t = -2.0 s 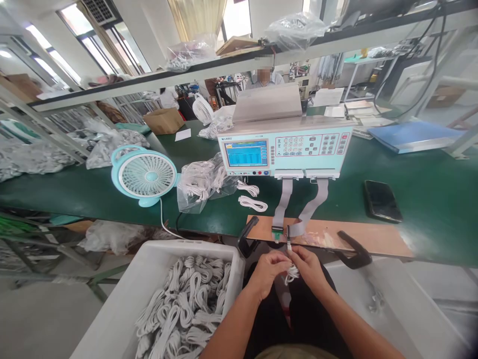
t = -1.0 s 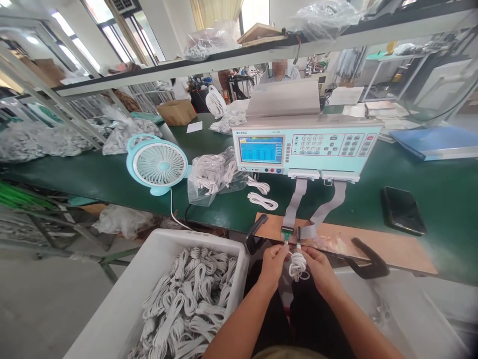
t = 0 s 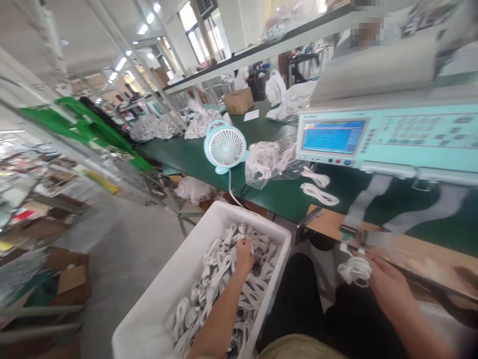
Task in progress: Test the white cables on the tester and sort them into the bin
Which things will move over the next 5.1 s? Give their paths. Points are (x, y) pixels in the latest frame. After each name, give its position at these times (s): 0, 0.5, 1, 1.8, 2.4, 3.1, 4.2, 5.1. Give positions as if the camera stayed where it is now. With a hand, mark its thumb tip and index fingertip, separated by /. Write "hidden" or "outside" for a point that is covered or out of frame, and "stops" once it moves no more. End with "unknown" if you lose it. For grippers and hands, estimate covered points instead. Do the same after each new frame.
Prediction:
coiled white cable: (356, 269) (354, 267) (357, 282) hidden hidden hidden hidden hidden
coiled white cable: hidden (280, 260) (307, 284) (371, 342) (388, 304) (350, 297) (355, 271) (354, 269)
coiled white cable: hidden (269, 272) (295, 302) outside (326, 345) (313, 322) (321, 292) (332, 292)
left hand: (250, 255)/(252, 241) (286, 232)/(287, 231) unknown
right hand: (353, 256)/(356, 257) (356, 252)/(352, 254) (363, 264)/(366, 276) (376, 335)/(358, 316) (384, 294)/(379, 301) (365, 296)/(359, 278) (359, 254)/(355, 260) (358, 254)/(352, 256)

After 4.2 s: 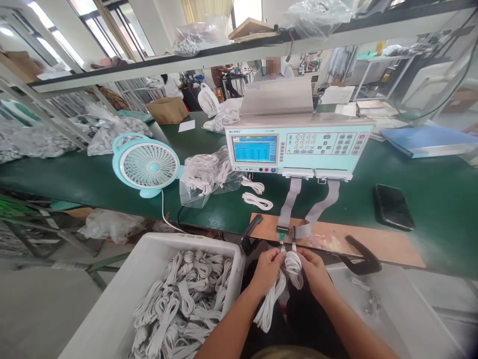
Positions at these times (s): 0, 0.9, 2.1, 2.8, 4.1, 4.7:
coiled white cable: (270, 302) (278, 297) (279, 306) (318, 301) (296, 268) (295, 267)
left hand: (285, 252)/(286, 263) (285, 246)/(283, 258) (290, 251)/(286, 264) (294, 272)/(295, 266) (287, 260)/(291, 257) (287, 268)/(290, 261)
right hand: (293, 251)/(292, 257) (293, 251)/(290, 253) (297, 257)/(299, 265) (316, 289)/(305, 277) (296, 254)/(293, 258) (293, 251)/(291, 253)

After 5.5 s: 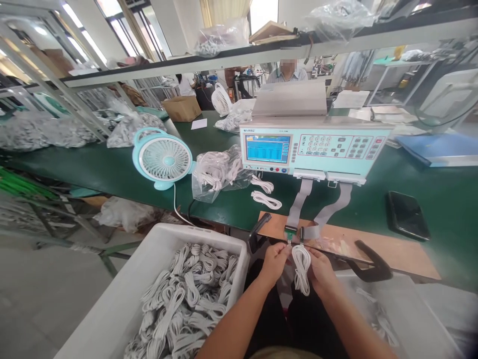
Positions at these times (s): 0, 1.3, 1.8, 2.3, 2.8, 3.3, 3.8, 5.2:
coiled white cable: (301, 268) hidden hidden (299, 267) (299, 266) (323, 296) hidden hidden
coiled white cable: hidden hidden hidden (175, 286) (288, 278) (300, 298) (308, 300) (300, 303)
left hand: (292, 246)/(295, 255) (259, 250)/(261, 250) (207, 285)/(209, 272) (172, 269)/(168, 267) (286, 245)/(288, 257) (297, 265)/(296, 279) (309, 287)/(307, 274) (300, 277)/(297, 285)

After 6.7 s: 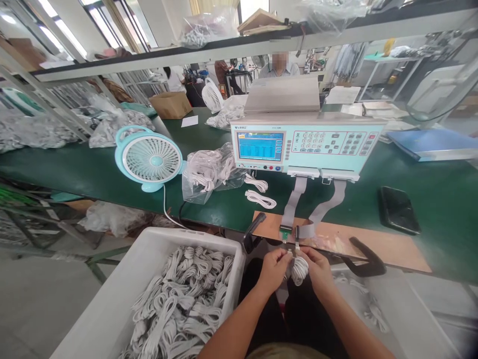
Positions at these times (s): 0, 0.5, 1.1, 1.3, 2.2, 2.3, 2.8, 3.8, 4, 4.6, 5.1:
coiled white cable: (299, 268) (298, 268) (298, 266) (298, 265) (297, 267) (297, 267) (307, 284) (311, 302) (304, 287) (297, 269) (296, 270)
left hand: (291, 254)/(294, 263) (288, 248)/(289, 261) (285, 245)/(289, 249) (285, 244)/(288, 248) (290, 240)/(290, 254) (290, 240)/(291, 253) (294, 260)/(293, 276) (316, 283)/(315, 287) (305, 274)/(301, 278) (292, 269)/(293, 259) (285, 248)/(285, 261)
right hand: (297, 251)/(296, 255) (297, 249)/(297, 250) (297, 247)/(295, 248) (297, 248)/(294, 247) (296, 251)/(296, 250) (296, 252)/(296, 250) (305, 262)/(307, 269) (320, 300)/(312, 298) (310, 271)/(310, 279) (299, 253)/(298, 259) (296, 249)/(297, 255)

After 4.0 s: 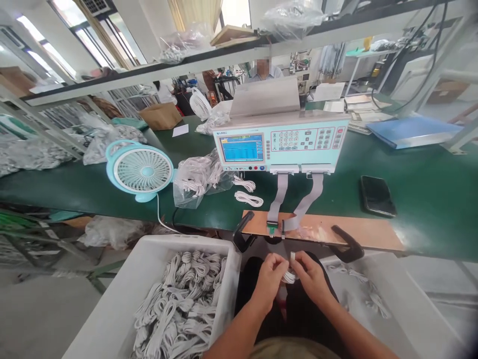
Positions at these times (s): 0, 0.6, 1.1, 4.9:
coiled white cable: (288, 275) (282, 259) (281, 260) hidden
left hand: (288, 262)/(285, 267) (277, 259)/(279, 250) (271, 241)/(272, 253) (302, 273)/(299, 272)
right hand: (293, 260)/(295, 268) (282, 244)/(283, 250) (281, 241)/(283, 247) (304, 283)/(296, 279)

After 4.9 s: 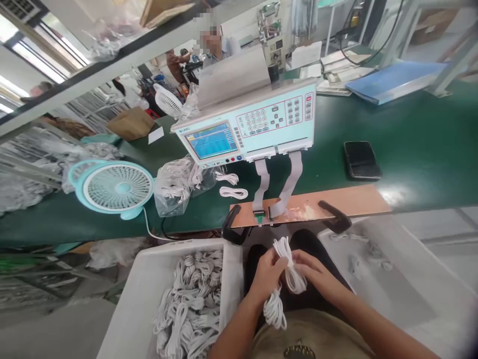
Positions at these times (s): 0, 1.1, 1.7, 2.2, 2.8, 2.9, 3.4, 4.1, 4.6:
coiled white cable: (290, 265) (280, 255) (270, 259) (272, 248) stops
coiled white cable: (274, 308) hidden (258, 298) (259, 280) (251, 276) (253, 275) (262, 272) (259, 267) (267, 270)
left hand: (290, 256)/(289, 254) (269, 257)/(276, 255) (264, 248)/(270, 253) (264, 237)/(264, 243) (259, 232)/(261, 243) (259, 232)/(262, 242) (259, 229)/(261, 240) (258, 227)/(261, 236) (261, 223)/(260, 237)
right hand: (293, 265)/(286, 262) (278, 260)/(276, 248) (275, 253)/(275, 252) (268, 232)/(270, 238) (263, 229)/(264, 233) (263, 229)/(264, 233) (264, 231)/(266, 234) stops

